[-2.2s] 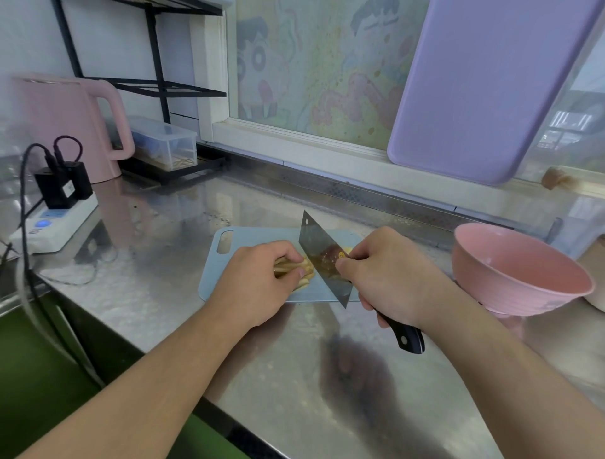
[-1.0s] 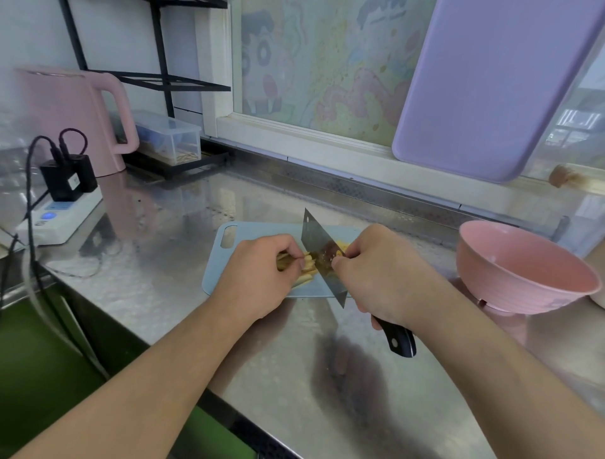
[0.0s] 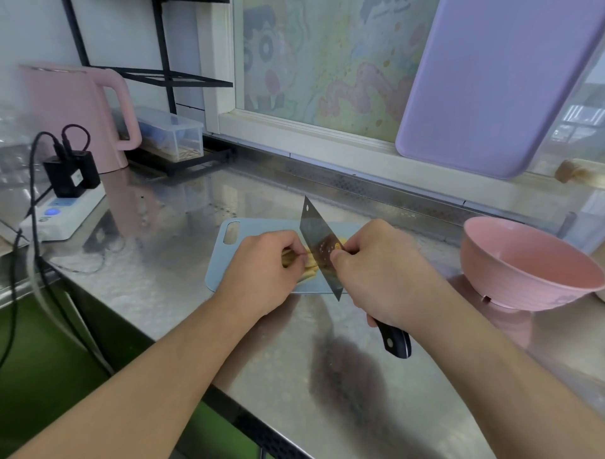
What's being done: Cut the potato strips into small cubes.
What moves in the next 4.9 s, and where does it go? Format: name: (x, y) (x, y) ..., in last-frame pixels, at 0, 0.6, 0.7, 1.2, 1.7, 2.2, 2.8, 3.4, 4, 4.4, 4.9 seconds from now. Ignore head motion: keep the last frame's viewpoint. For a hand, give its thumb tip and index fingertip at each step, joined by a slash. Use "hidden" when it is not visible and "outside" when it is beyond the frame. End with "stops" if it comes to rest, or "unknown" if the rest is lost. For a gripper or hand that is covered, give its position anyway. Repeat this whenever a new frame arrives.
cleaver with black handle: (325, 255) (318, 250) (323, 247) (322, 250) (321, 262) (322, 247) (318, 251) (311, 260) (318, 246) (312, 251) (307, 255)
right hand: (341, 248)/(352, 268) (337, 251)/(349, 273) (342, 248)/(358, 273) (343, 246)/(358, 273) (330, 259)/(340, 269) (342, 250)/(353, 274) (339, 249)/(352, 276) (330, 263)/(334, 275) (337, 247)/(350, 272) (330, 249)/(339, 273) (317, 265)/(329, 275)

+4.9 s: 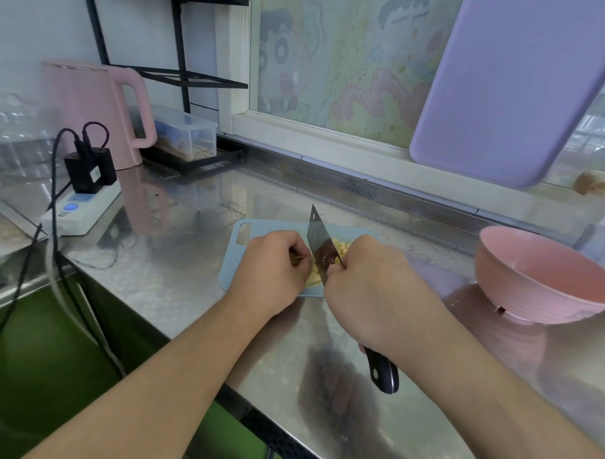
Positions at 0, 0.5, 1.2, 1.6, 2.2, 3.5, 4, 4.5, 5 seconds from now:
cleaver with black handle: (324, 259) (326, 258) (326, 260) (332, 249) (327, 255) (324, 249) (321, 256) (321, 263) (317, 256)
left hand: (305, 258)/(311, 261) (305, 253)/(312, 256) (308, 278)/(310, 251) (308, 269)/(307, 248) (299, 261)/(303, 262) (299, 256)/(308, 259) (295, 260)/(304, 262) (295, 259)/(304, 261) (293, 256)/(308, 252)
right hand: (333, 269)/(346, 280) (339, 258)/(342, 278) (341, 260)/(353, 282) (351, 250)/(366, 278) (346, 256)/(359, 280) (340, 251)/(348, 278) (340, 256)/(351, 281) (332, 264)/(340, 276) (330, 257)/(334, 277)

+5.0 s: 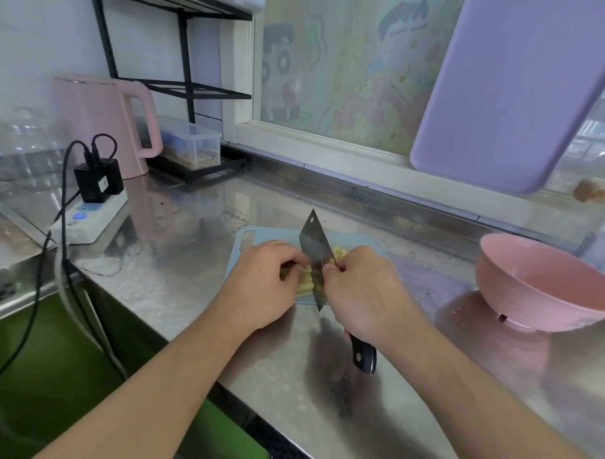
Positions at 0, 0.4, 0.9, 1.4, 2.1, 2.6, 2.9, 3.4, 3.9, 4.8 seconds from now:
left hand: (294, 264)/(309, 260) (272, 262)/(299, 250) (293, 267)/(302, 268) (297, 271)/(301, 271) (295, 273)/(299, 275) (309, 291)/(304, 270) (304, 289)/(302, 270) (289, 267)/(295, 267) (291, 268)/(295, 272) (293, 270)/(297, 272)
right hand: (330, 265)/(334, 285) (329, 268)/(335, 287) (339, 258)/(348, 283) (331, 265)/(339, 288) (315, 268)/(323, 279) (324, 266)/(330, 285) (329, 263)/(342, 289) (324, 263)/(334, 289) (326, 264)/(335, 287) (321, 263)/(325, 287)

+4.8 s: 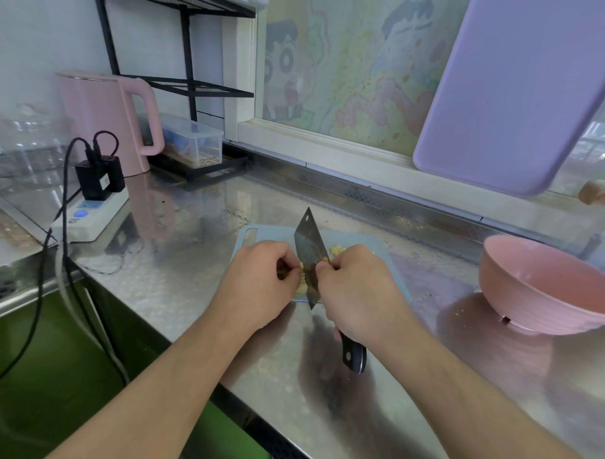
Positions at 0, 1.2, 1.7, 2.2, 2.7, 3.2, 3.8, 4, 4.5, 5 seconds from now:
cleaver with black handle: (311, 261) (307, 266) (304, 265) (309, 261) (306, 267) (301, 268) (302, 263) (301, 263) (297, 262) (308, 270)
bunch of yellow potato strips: (302, 279) (297, 284) (297, 284) (294, 280) (293, 283) (294, 288) (295, 289) (295, 290) hidden hidden
left hand: (295, 270)/(300, 273) (288, 268)/(293, 270) (289, 269)/(295, 269) (285, 261)/(292, 263) (283, 265)/(288, 265) (285, 271)/(287, 273) (283, 272)/(289, 272) (285, 270)/(290, 271) (285, 269)/(289, 270) (301, 279)/(297, 279)
right hand: (325, 264)/(329, 288) (318, 268)/(326, 283) (312, 269)/(319, 282) (326, 261)/(335, 290) (324, 268)/(335, 294) (313, 271)/(322, 290) (312, 273)/(321, 283) (307, 268)/(320, 291) (305, 267)/(311, 282) (316, 274)/(322, 287)

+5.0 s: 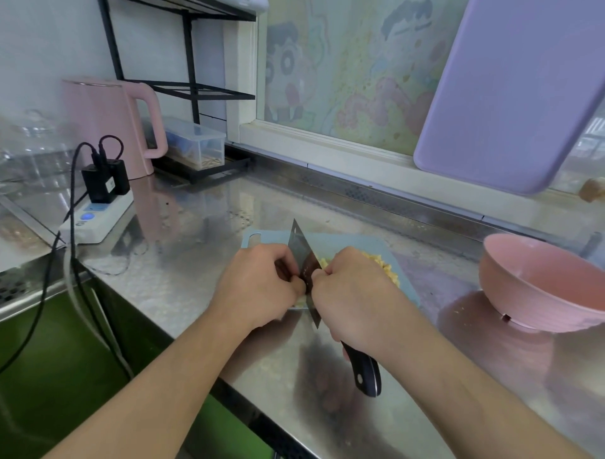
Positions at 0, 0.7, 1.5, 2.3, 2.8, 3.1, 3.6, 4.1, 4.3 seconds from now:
bunch of yellow potato strips: hidden (294, 296) (295, 284) (295, 288) (293, 285) (289, 285) (289, 285) (288, 277) (287, 278)
left hand: (302, 278)/(298, 279) (303, 307)/(299, 286) (291, 287)/(293, 281) (290, 289)/(295, 284) (286, 284)/(288, 276) (286, 285)/(286, 281) (286, 284)/(289, 283) (281, 290)/(283, 279) (281, 287)/(282, 280)
right hand: (317, 273)/(322, 286) (323, 276)/(334, 302) (332, 265)/(343, 296) (319, 273)/(325, 292) (324, 262)/(330, 294) (322, 270)/(331, 300) (311, 275)/(315, 293) (325, 266)/(330, 294) (326, 265)/(332, 293)

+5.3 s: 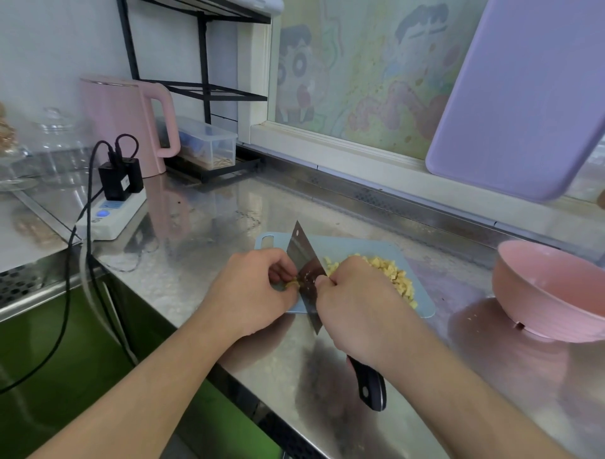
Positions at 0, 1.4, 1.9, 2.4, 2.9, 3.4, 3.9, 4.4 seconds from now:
bunch of yellow potato strips: (294, 285) (290, 282) (288, 284) (293, 279) (363, 265) stops
left hand: (296, 288)/(297, 279) (293, 287)/(293, 267) (294, 287)/(290, 272) (285, 286)/(290, 271) (267, 273)/(282, 267) (290, 285)/(292, 274) (266, 265)/(279, 263) (261, 265)/(277, 262)
right hand: (322, 279)/(330, 299) (327, 277)/(339, 306) (314, 282)/(327, 302) (332, 268)/(346, 300) (320, 278)/(328, 301) (332, 267)/(347, 299) (321, 272)/(330, 304) (317, 278)/(327, 300)

